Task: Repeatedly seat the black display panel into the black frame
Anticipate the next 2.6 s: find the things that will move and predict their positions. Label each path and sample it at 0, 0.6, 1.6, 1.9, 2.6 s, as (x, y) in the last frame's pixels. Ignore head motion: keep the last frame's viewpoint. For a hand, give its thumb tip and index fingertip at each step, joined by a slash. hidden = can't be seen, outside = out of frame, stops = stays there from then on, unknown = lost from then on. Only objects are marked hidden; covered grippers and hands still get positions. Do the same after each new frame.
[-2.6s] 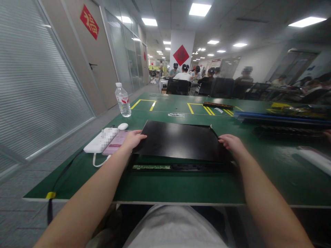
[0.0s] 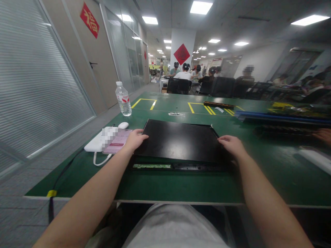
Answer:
left hand: (148, 137)/(146, 132) (149, 137)/(146, 131) (149, 138)/(146, 132) (148, 139)/(146, 135) (148, 142)/(147, 139)

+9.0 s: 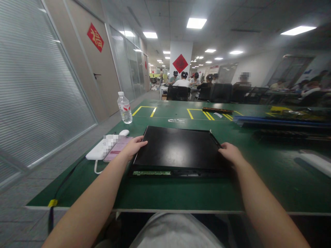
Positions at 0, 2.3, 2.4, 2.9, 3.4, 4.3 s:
black display panel: (179, 147) (230, 131) (239, 132) (245, 135) (236, 135) (231, 136)
left hand: (150, 143)/(150, 138) (149, 148)/(151, 143) (149, 148)/(151, 144) (149, 149)/(152, 146) (149, 149)/(152, 146) (145, 148)/(149, 144)
right hand: (220, 150)/(220, 148) (244, 138)/(251, 136) (247, 139)/(255, 138) (250, 141)/(262, 141) (243, 141)/(247, 140) (239, 146)/(244, 144)

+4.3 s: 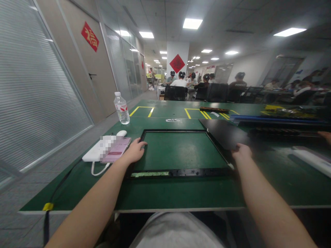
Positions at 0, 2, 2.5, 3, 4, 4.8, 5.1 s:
black display panel: (228, 134) hidden (188, 136) (175, 140) (173, 142) (176, 145) (176, 145)
left hand: (143, 148)/(147, 144) (141, 135)/(142, 132) (141, 133)/(148, 137) (139, 135)/(141, 133) (142, 137)/(141, 134) (146, 142)/(145, 139) (146, 143)/(146, 140)

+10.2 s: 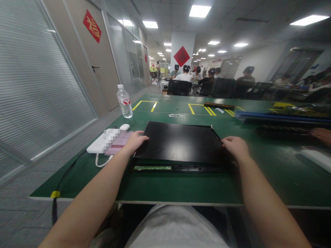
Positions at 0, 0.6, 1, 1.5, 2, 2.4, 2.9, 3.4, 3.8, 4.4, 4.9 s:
left hand: (149, 138)/(147, 134) (148, 138)/(147, 134) (149, 139)/(147, 134) (149, 137)/(147, 132) (148, 136)/(145, 134) (148, 139)/(145, 138) (148, 141)/(145, 139) (149, 140)/(145, 140) (149, 141)/(145, 140) (149, 141)/(145, 140) (152, 145)/(150, 137)

